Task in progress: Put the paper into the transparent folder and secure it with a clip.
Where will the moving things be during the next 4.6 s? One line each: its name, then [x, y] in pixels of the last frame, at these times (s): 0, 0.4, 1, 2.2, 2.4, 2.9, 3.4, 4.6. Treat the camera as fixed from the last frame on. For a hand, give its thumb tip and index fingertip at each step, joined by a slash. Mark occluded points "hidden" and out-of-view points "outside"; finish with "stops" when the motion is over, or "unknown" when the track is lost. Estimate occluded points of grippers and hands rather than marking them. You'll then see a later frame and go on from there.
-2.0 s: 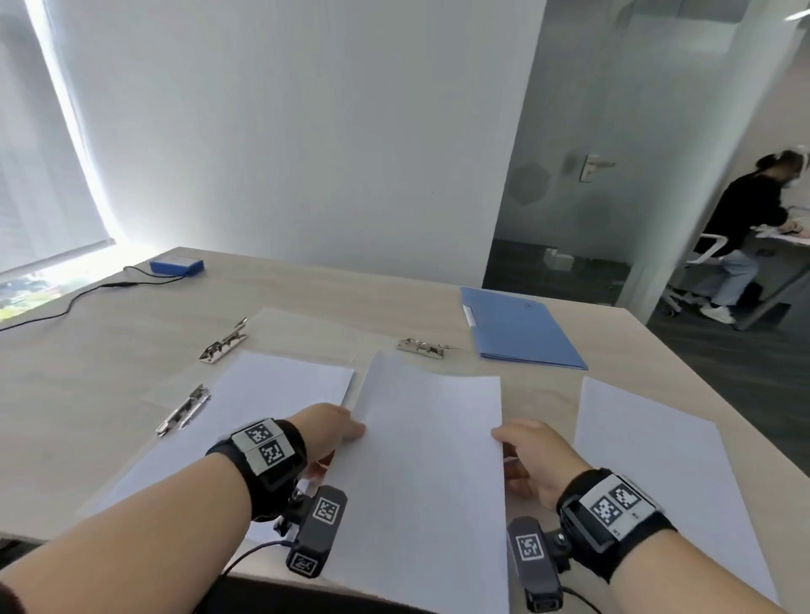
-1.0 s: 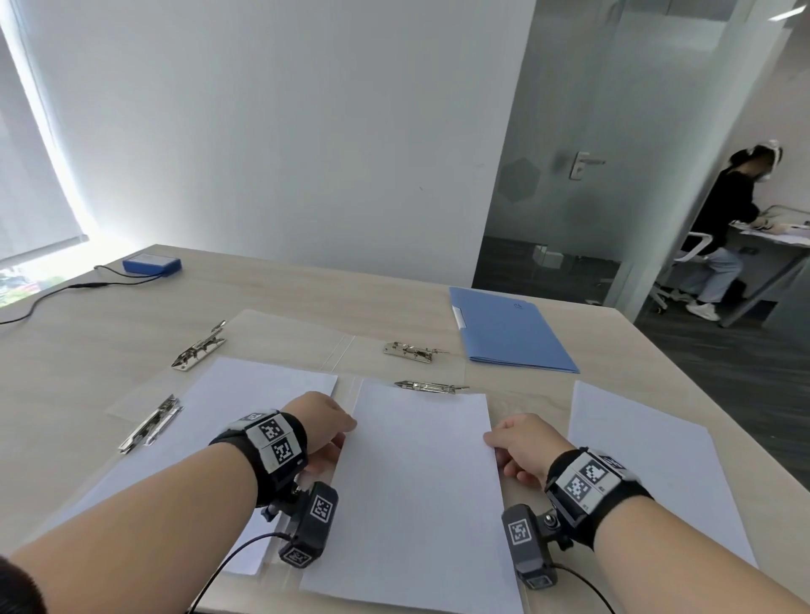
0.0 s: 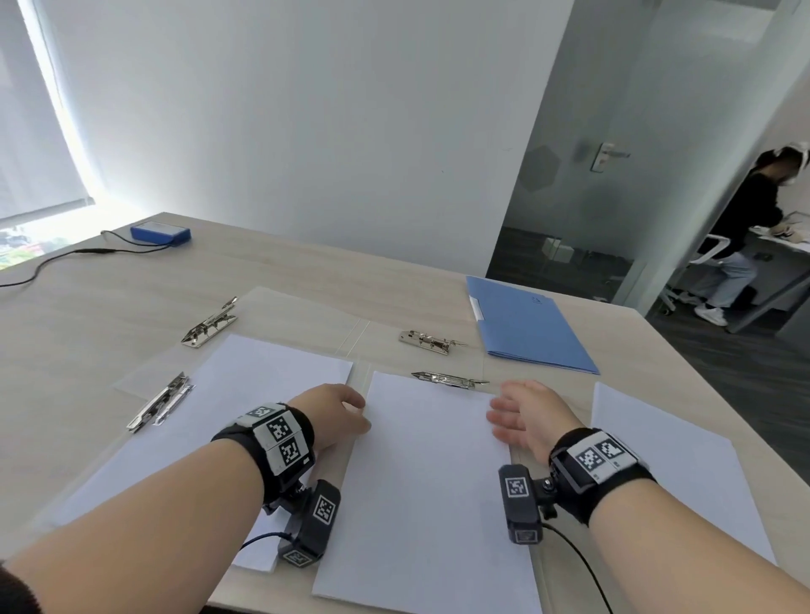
transparent folder with metal clips: [332, 458] [332, 458] [332, 458] [332, 458] [332, 458] [345, 460] [467, 353] [596, 398]
white paper sheets: [428, 481] [428, 481] [428, 481] [428, 481] [428, 481] [453, 430] [550, 369] hidden
left hand: [367, 421]/[365, 406] [367, 440]/[364, 406] [367, 439]/[364, 404] [366, 438]/[362, 408] [372, 438]/[363, 406] [375, 403]/[385, 403] [392, 406]/[394, 458] [509, 397]/[512, 400]
right hand: [503, 392]/[499, 391] [463, 373]/[463, 341] [449, 396]/[414, 363] [541, 453]/[530, 438] [536, 465]/[515, 471] [538, 468]/[514, 438] [624, 427]/[613, 391] [682, 444]/[649, 437]

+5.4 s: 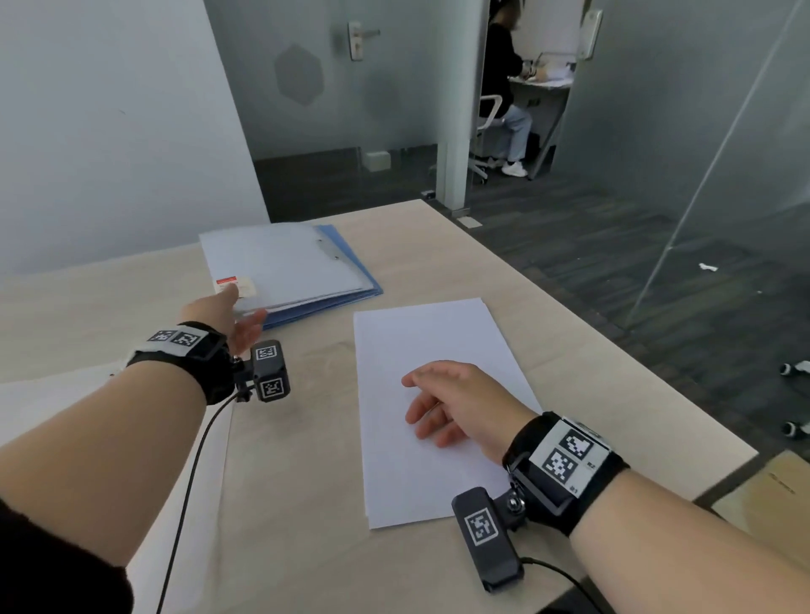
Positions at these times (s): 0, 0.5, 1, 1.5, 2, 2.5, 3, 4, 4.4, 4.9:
transparent folder with metal clips: [63, 399] [63, 399] [63, 399] [63, 399] [63, 399] [63, 399] [63, 399] outside hidden hidden
white paper sheets: [424, 380] [424, 380] [424, 380] [412, 448] [409, 443] [417, 370] [431, 344] [202, 398] [95, 464] outside
left hand: [234, 286]/[233, 293] [305, 416]/[315, 402] [299, 494]/[315, 461] [314, 477]/[327, 472] [318, 477]/[328, 471] [279, 392]/[298, 383] [312, 394]/[343, 394] outside/[0, 561] outside outside
right hand: [416, 373]/[404, 385] [392, 408]/[383, 421] [484, 392]/[474, 398] [468, 403]/[456, 402] [478, 404]/[473, 382] [509, 373]/[482, 358] [509, 393]/[486, 376] [282, 427]/[261, 430] [173, 473]/[158, 468] outside

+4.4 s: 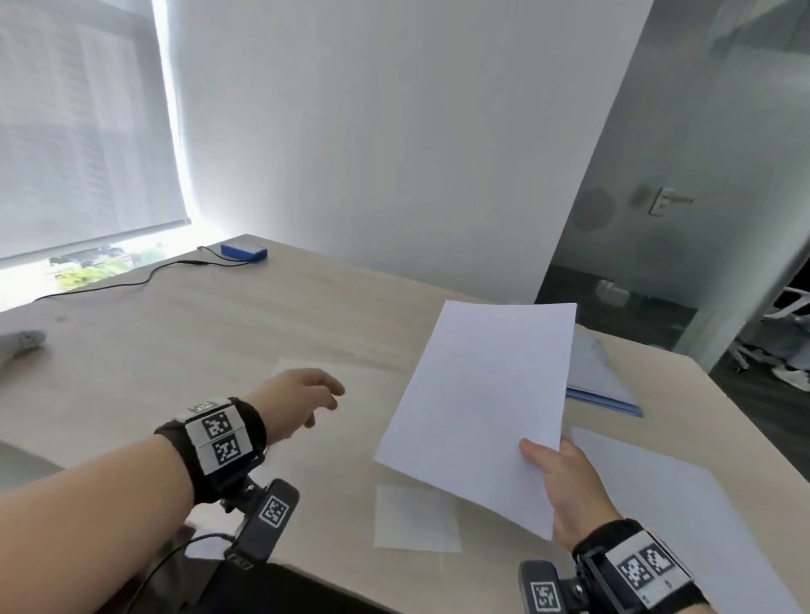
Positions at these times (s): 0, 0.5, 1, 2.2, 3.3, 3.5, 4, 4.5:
white paper sheets: [487, 408] [348, 438] [333, 455] [336, 461] [344, 443] stops
white paper sheets: [677, 519] [677, 519] [677, 519] [677, 519] [677, 519] [677, 519] [677, 519] outside
left hand: [331, 403]/[349, 399] [239, 410]/[259, 396] [245, 408]/[262, 396] [263, 404]/[266, 418] [261, 444]/[259, 396] [280, 427]/[268, 389] [594, 531]/[587, 506] outside/[716, 605]
right hand: [524, 440]/[513, 432] [399, 457]/[393, 452] [404, 435]/[394, 456] [413, 451]/[418, 464] [415, 441]/[412, 446] [454, 442]/[443, 435] [734, 565]/[706, 548] outside

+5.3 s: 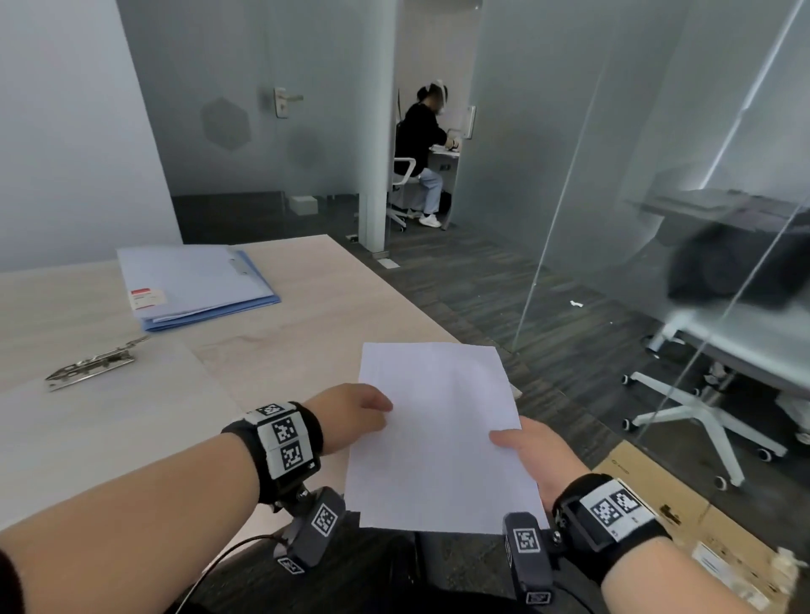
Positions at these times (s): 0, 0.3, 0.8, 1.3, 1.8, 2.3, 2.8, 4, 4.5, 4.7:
white paper sheets: [439, 437] [418, 361] [395, 317] [390, 338] [228, 372] [81, 518] [88, 521] [83, 546] [81, 539] [77, 538]
left hand: [380, 420]/[391, 405] [340, 362]/[318, 346] [314, 337]/[320, 321] [258, 363]/[257, 362] [63, 401]/[105, 421] outside outside outside outside outside
right hand: [495, 439]/[483, 431] [472, 376]/[459, 363] [435, 354]/[428, 338] [425, 355]/[417, 351] [272, 375]/[262, 374] [153, 428]/[151, 445] [177, 433]/[180, 444] [192, 428]/[192, 438] [178, 416]/[190, 428] [175, 414]/[187, 427]

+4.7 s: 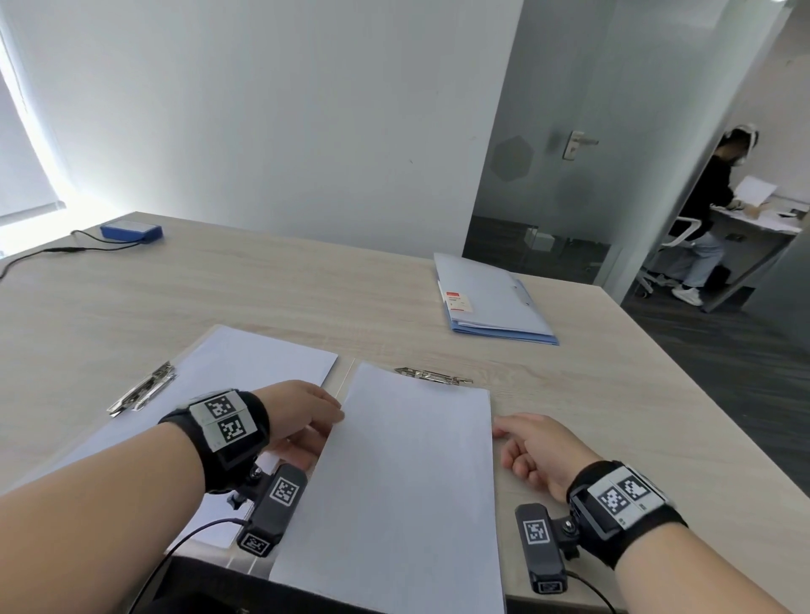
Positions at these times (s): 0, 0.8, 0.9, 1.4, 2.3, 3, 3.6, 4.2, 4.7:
transparent folder with metal clips: [338, 382] [338, 382] [338, 382] [338, 382] [338, 382] [338, 382] [338, 382] [338, 382] [347, 437]
white paper sheets: [221, 377] [221, 377] [221, 377] [221, 377] [221, 377] [221, 377] [221, 377] [221, 377] [248, 387]
white paper sheets: [405, 484] [403, 484] [402, 483] [399, 476] [399, 476] [399, 476] [399, 476] [399, 476] [448, 432]
left hand: [338, 423]/[339, 420] [343, 396]/[347, 398] [342, 396]/[348, 399] [339, 394]/[348, 398] [329, 396]/[339, 397] [333, 398]/[343, 396] [336, 405]/[344, 406] [336, 407]/[345, 410] [369, 402]/[382, 397]
right hand: [490, 422]/[491, 437] [500, 423]/[488, 422] [499, 423]/[487, 424] [499, 423]/[485, 424] [428, 378]/[418, 350] [419, 388]/[396, 360] [509, 396]/[500, 388] [505, 430]/[486, 439] [518, 446]/[501, 424]

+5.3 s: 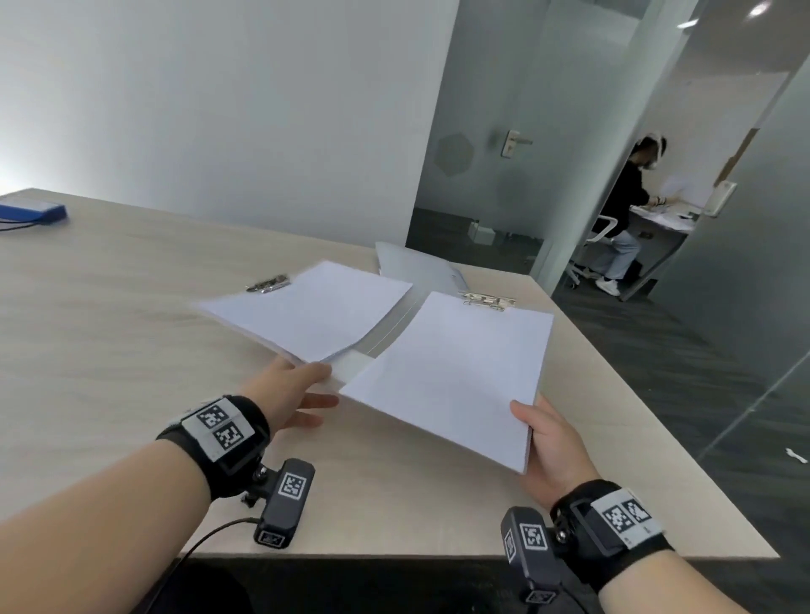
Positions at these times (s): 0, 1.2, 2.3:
transparent folder with metal clips: [382, 339] [432, 311] [431, 277]
left hand: [329, 363]/[327, 365] [390, 325]/[382, 322] [416, 298]/[395, 294]
right hand: [508, 403]/[497, 375] [495, 359]/[499, 340] [477, 303]/[491, 300]

